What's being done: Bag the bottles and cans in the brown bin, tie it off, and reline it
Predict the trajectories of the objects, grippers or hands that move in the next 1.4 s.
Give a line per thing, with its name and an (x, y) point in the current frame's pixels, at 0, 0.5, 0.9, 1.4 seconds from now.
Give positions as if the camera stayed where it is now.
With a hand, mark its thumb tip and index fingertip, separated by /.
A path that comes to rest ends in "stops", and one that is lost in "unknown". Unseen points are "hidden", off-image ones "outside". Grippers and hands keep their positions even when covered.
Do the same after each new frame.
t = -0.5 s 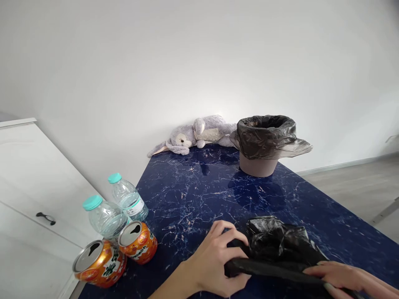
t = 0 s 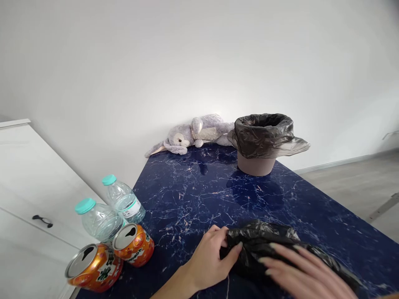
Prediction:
black trash bag roll: (287, 256) (276, 251) (271, 240) (300, 201)
left hand: (241, 245)/(234, 253) (234, 240)/(231, 225) (224, 232)/(223, 217) (224, 231)/(224, 222)

